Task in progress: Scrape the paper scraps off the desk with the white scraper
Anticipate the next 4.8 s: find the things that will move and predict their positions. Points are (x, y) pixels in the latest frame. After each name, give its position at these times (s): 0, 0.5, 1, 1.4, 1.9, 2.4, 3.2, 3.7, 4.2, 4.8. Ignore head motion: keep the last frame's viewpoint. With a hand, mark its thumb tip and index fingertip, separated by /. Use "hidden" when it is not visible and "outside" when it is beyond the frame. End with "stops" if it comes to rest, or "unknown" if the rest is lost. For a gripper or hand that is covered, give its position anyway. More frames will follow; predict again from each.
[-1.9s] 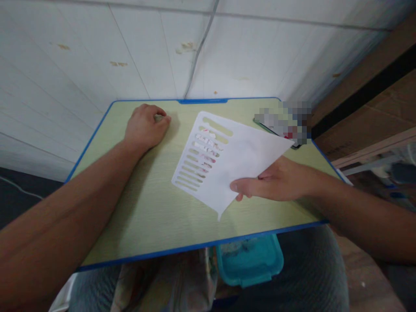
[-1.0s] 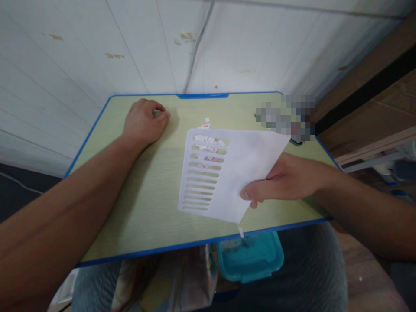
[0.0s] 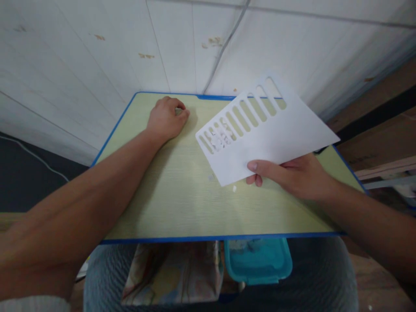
white slotted plastic scraper: (265, 134) (250, 153) (249, 157) (241, 150) (240, 165) (235, 173) (241, 155) (222, 181) (285, 110) (268, 123)
right hand: (238, 170)/(252, 179) (231, 189)/(248, 199) (231, 190)/(247, 203) (222, 182)/(242, 192) (220, 202)/(238, 220) (219, 214)/(233, 234) (222, 187)/(237, 206) (214, 213)/(231, 236) (256, 142)/(267, 154) (244, 148)/(257, 160)

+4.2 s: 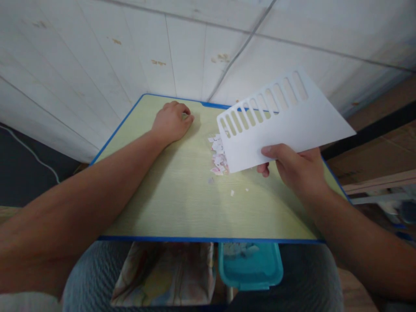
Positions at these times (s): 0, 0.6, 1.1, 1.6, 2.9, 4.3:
white slotted plastic scraper: (283, 124) (267, 134) (240, 161) (247, 156) (244, 162) (242, 169)
small pink paper scrap: hidden hidden (207, 211) (203, 208) (197, 217) (193, 243)
right hand: (256, 150)/(266, 162) (244, 155)/(255, 167) (222, 190)/(238, 208) (224, 191)/(231, 204) (225, 199)/(236, 217) (226, 208)/(238, 227)

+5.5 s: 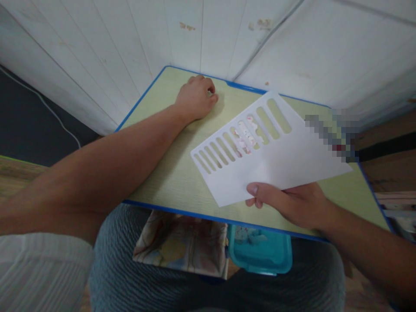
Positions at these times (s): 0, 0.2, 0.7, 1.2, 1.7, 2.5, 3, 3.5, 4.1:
white slotted plastic scraper: (268, 153) (261, 159) (264, 159) (315, 108) (281, 130) (275, 153) hidden hidden (305, 116)
left hand: (215, 96)/(217, 97) (215, 96)/(217, 97) (214, 96)/(215, 95) (209, 95)/(210, 92) (210, 99)/(212, 96) (214, 99)/(217, 97) stops
right hand: (242, 191)/(259, 212) (241, 195)/(256, 217) (242, 196)/(255, 216) (277, 131)/(281, 153) (254, 154)/(263, 174) (247, 186)/(250, 203) unknown

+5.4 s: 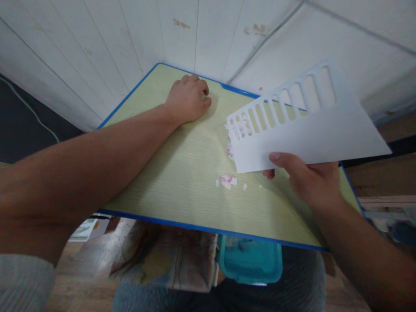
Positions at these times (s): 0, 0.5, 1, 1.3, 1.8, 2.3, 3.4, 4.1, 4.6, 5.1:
white slotted plastic scraper: (303, 126) (297, 132) (296, 131) (275, 154) (267, 169) (286, 131) (295, 126) (280, 146) (256, 173) (254, 176)
pink and white paper scrap: (228, 180) (228, 180) (228, 180) (243, 212) (260, 237) hidden hidden hidden hidden hidden
ragged white paper scrap: hidden hidden hidden hidden hidden hidden (230, 175) (232, 199) (251, 232) (257, 239)
right hand: (262, 154)/(274, 173) (263, 155)/(275, 172) (262, 163)/(272, 178) (255, 188)/(273, 199) (267, 207)/(274, 203) (251, 162)/(263, 181) (260, 154)/(271, 173) (257, 176)/(267, 188) (259, 204)/(262, 199) (258, 205)/(261, 199)

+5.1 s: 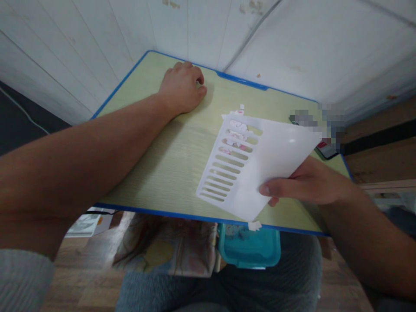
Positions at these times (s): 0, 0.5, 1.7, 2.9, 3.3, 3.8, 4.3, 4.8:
white slotted plastic scraper: (251, 165) (252, 157) (246, 166) (286, 168) (291, 158) (283, 162) (296, 165) (286, 172)
left hand: (202, 89)/(204, 89) (202, 89)/(205, 88) (198, 90)/(201, 89) (192, 91)/(189, 86) (192, 91)/(191, 86) (193, 90)/(192, 85) (192, 90)/(194, 86) (198, 87)/(194, 86)
right hand: (255, 194)/(258, 187) (255, 190)/(262, 189) (253, 194)/(252, 190) (265, 181)/(255, 199) (265, 166)/(254, 182) (258, 175)/(256, 199) (267, 176)/(261, 197) (257, 185)/(257, 210)

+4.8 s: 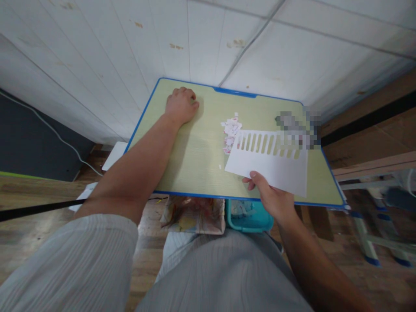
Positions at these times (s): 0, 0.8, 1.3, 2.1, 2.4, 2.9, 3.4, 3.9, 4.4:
white slotted plastic scraper: (269, 160) (251, 171) (293, 166) (281, 142) (284, 148) (276, 156) (274, 167) (282, 167) (279, 175)
small orange paper scrap: hidden hidden hidden hidden (237, 160) (230, 168) (226, 177) (226, 177) (229, 188)
right hand: (250, 172)/(252, 190) (237, 186)/(239, 204) (270, 176)/(266, 184) (260, 153)/(259, 166) (264, 159)/(265, 170) (258, 167)/(259, 186) (257, 177)/(256, 195) (258, 177)/(259, 195) (260, 188)/(263, 204)

